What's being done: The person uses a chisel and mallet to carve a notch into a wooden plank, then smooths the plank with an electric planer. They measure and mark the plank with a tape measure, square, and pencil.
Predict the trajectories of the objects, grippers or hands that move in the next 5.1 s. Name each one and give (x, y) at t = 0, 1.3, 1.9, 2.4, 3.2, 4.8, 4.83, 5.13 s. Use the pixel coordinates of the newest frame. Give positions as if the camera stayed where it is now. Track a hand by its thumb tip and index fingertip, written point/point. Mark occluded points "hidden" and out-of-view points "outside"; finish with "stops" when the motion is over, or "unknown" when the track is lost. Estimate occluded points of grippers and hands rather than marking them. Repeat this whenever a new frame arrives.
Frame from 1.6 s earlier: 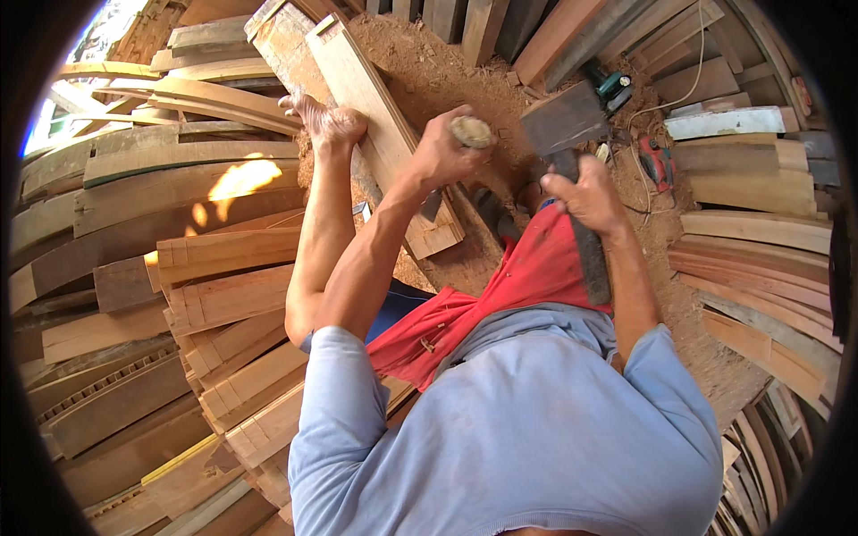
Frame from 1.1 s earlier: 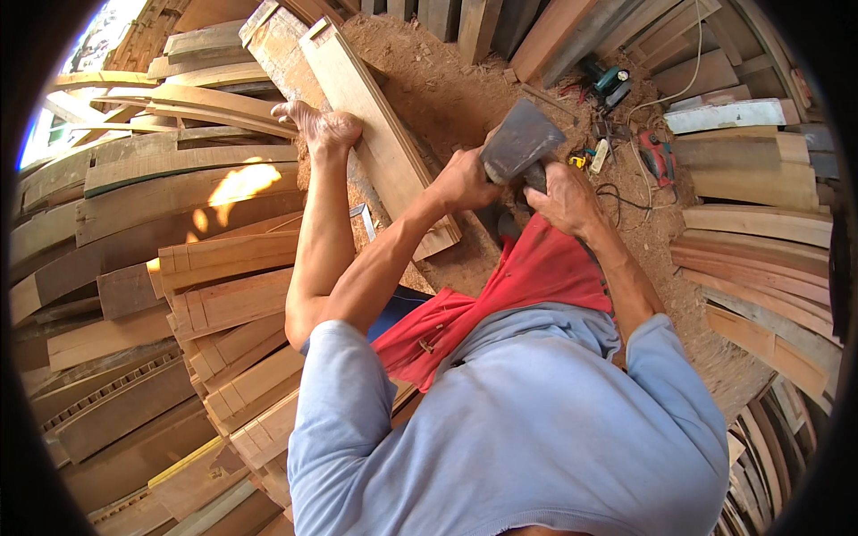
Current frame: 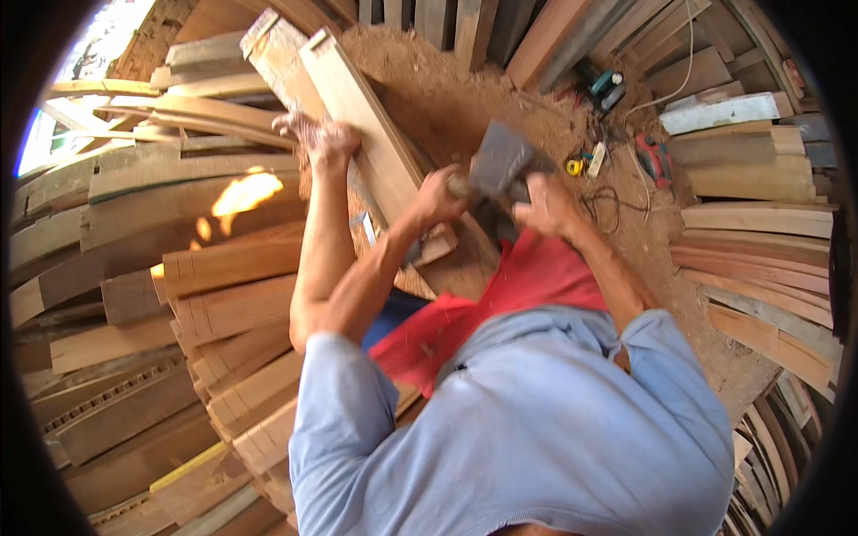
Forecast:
chisel with mushroomed wooden handle: (440, 208) (552, 244) (458, 164) (467, 161) (468, 168) (488, 184) (510, 197) (553, 239)
dark block-headed mallet: (508, 172) (553, 196) (593, 166) (652, 164) (638, 164) (555, 182) (556, 174) (558, 194)
left hand: (471, 191)/(463, 178) (538, 256)/(535, 212) (503, 150)/(485, 145) (502, 151)/(489, 147) (504, 159)/(493, 154) (535, 195)/(533, 174) (553, 210)/(557, 190) (519, 241)/(490, 200)
right hand: (513, 201)/(524, 190) (545, 214)/(538, 201) (562, 187)/(564, 188) (627, 158)/(623, 163) (609, 159)/(604, 175) (543, 205)/(536, 192) (549, 202)/(541, 190) (553, 214)/(551, 207)

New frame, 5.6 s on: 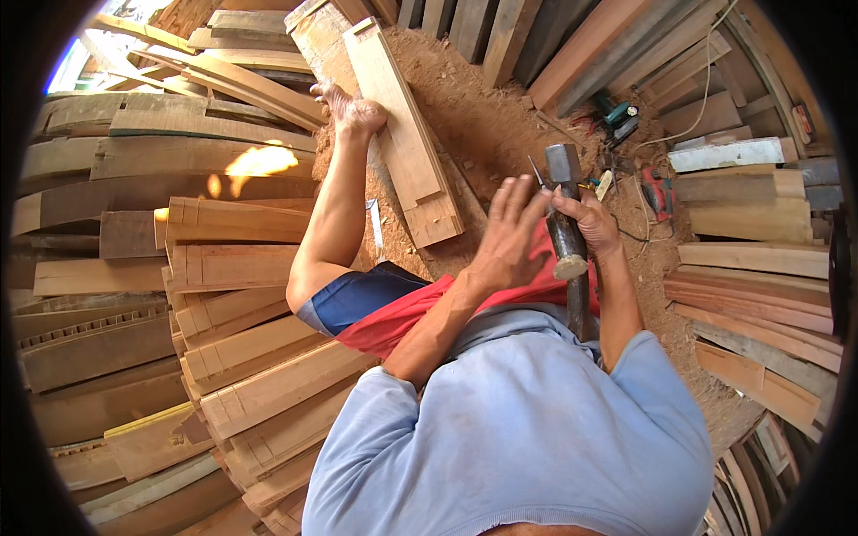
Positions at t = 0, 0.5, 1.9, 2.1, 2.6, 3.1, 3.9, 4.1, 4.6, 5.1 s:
chisel with mushroomed wooden handle: (559, 228) (464, 158) (533, 231) (568, 235) (613, 283) hidden hidden hidden (642, 223) hidden
dark block-headed mallet: (567, 185) (576, 162) (551, 190) (565, 196) (635, 256) (598, 299) (610, 296) (612, 296) (616, 187) (489, 5)
light notched wooden plank: (402, 130) (402, 130) (402, 130) (402, 130) (402, 130) (402, 130) (398, 80) (390, 82) (386, 82) (383, 85)
left hand: (548, 244)/(550, 200) (503, 146)/(487, 144) (570, 250)/(582, 222) (607, 293)/(617, 283) (303, 194)/(272, 164) (369, 197)/(328, 192) (423, 182)/(372, 165) (422, 188)/(370, 172) (434, 185)/(382, 166) (439, 184)/(386, 166)
right hand: (559, 200)/(552, 199) (565, 165)/(558, 175) (560, 220)/(550, 217) (571, 219)/(560, 217) (621, 260)/(618, 249) (582, 307)/(584, 302) (594, 337)/(595, 342) (608, 305)/(609, 312) (623, 203)/(629, 198) (494, 23)/(501, 24)

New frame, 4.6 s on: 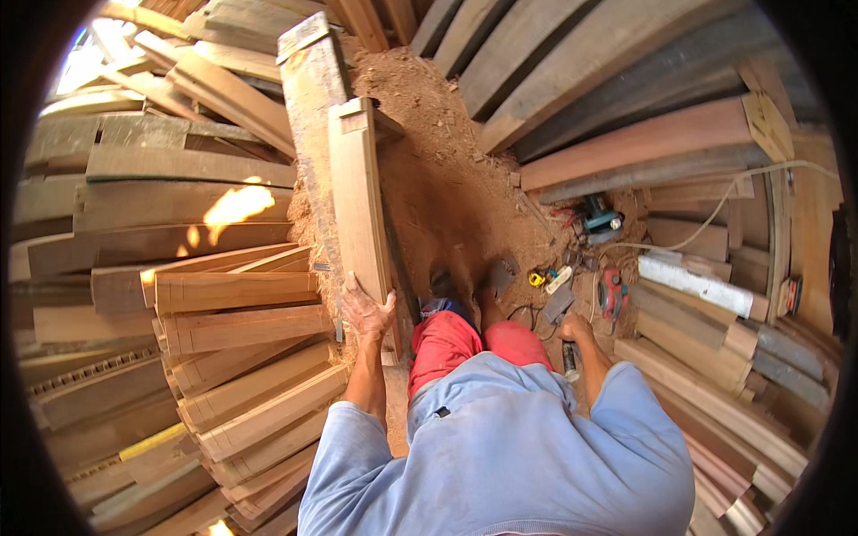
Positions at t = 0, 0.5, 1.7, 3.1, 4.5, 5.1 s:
dark block-headed mallet: (560, 312) (504, 115) hidden hidden hidden hidden
light notched wooden plank: (359, 214) (358, 215) (374, 211) (363, 382) (440, 468) (446, 470)
left hand: (391, 294)/(347, 272) (395, 295)/(351, 273) (413, 301)/(366, 275) (394, 349)/(368, 332) (532, 253)/(532, 244) (525, 237)/(525, 227)
right hand: (559, 332)/(569, 324) (500, 144)/(508, 141) (430, 99)/(436, 90) (359, 249)/(338, 243) (427, 393)/(415, 392) (439, 302)/(431, 297)

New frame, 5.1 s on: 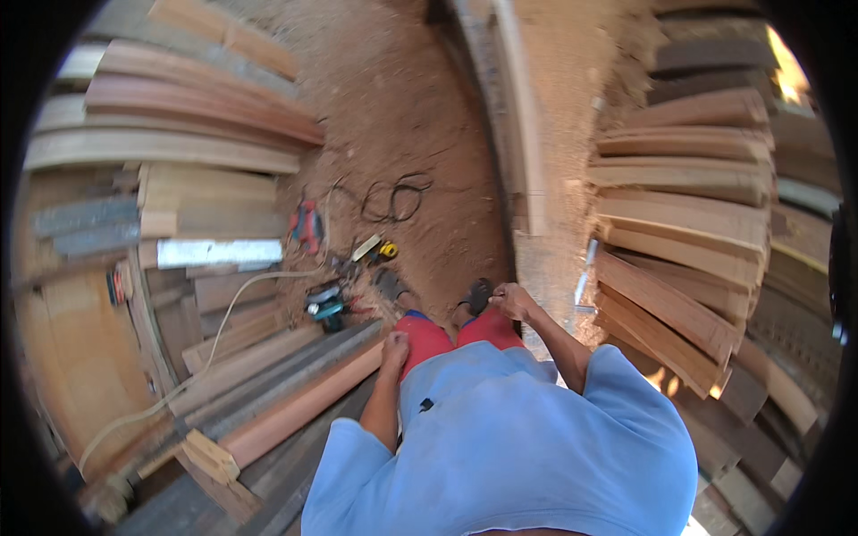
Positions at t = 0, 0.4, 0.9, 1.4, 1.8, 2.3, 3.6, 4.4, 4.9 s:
light notched wooden plank: (521, 114) (521, 114) (521, 114) (521, 114) (521, 114) (521, 114) (521, 114) (521, 114) (516, 95)
red electric planer: (307, 228) (307, 228) (307, 228) (307, 228) (307, 228) (307, 228) (331, 222) (429, 140) (627, 166)
left hand: (406, 333)/(404, 335) (397, 328)/(395, 333) (351, 340)/(353, 343) (377, 305)/(378, 308) (164, 310)/(219, 216) (149, 405)/(125, 345) (406, 294)/(392, 305) (363, 206)/(352, 200) (531, 128)/(498, 96)
right hand: (492, 301)/(498, 303) (469, 304)/(475, 306) (456, 306)/(464, 299) (457, 278)/(462, 275) (447, 230)/(454, 231) (408, 212)/(416, 210) (335, 227)/(333, 219) (447, 141)/(443, 136) (631, 168)/(630, 174)

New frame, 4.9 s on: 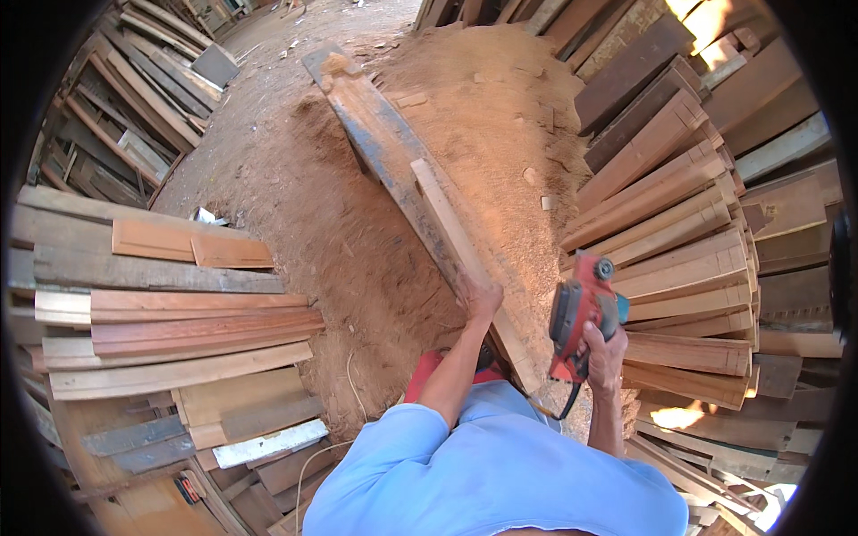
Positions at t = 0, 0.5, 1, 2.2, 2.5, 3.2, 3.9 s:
light notched wooden plank: (469, 268) (430, 215) (384, 139) (358, 96) stops
red electric planer: (586, 318) (570, 348) (483, 252) (405, 173) (390, 151) (371, 118) (361, 96)
left hand: (496, 284)/(456, 265) (456, 235)/(420, 223) (401, 144)/(374, 138) (420, 272)/(417, 273) (406, 265)/(407, 265) (415, 255)/(420, 247) (387, 206)/(389, 207)
right hand: (589, 322)/(591, 321) (575, 352)/(576, 349) (479, 258)/(489, 244) (397, 170)/(411, 186) (381, 145)/(399, 165) (363, 108)/(376, 127) (352, 85)/(364, 105)

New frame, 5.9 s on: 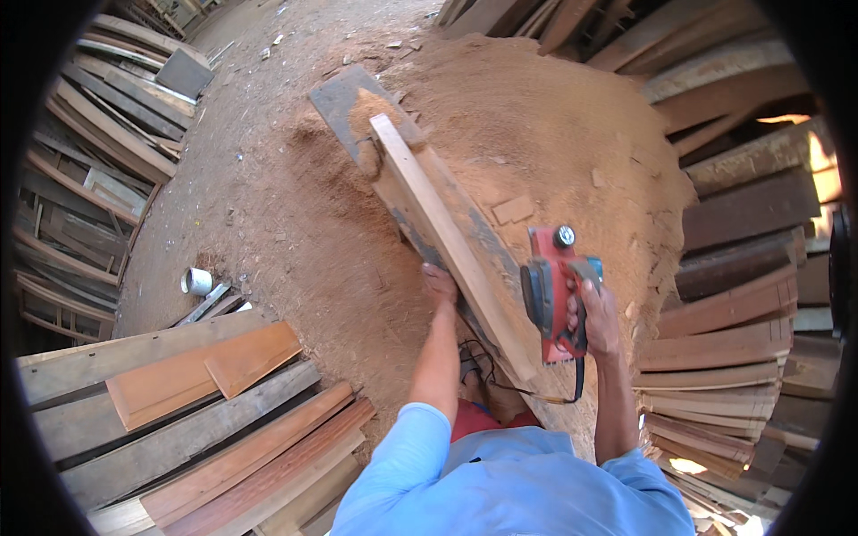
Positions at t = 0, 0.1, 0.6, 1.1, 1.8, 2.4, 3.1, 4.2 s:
light notched wooden plank: (452, 241) (452, 241) (460, 275) (509, 290) (508, 319) (463, 289) (475, 288) (473, 273)
red electric planer: (559, 292) (589, 339) (605, 388) (614, 384) (632, 393) (591, 371) (546, 384) (512, 346)
left hand: (427, 261)/(426, 261) (424, 270)/(411, 268) (492, 324)/(447, 298) (470, 359)/(454, 311) (527, 290)/(477, 277) (471, 248)/(445, 207) (464, 352)/(480, 338) (460, 389)/(458, 386)
right hand: (586, 280)/(567, 285) (604, 325)/(590, 331) (622, 375)/(610, 381) (637, 380)/(621, 379) (655, 395)/(639, 391) (606, 381)/(597, 385) (555, 404)/(549, 398) (509, 356)/(512, 354)

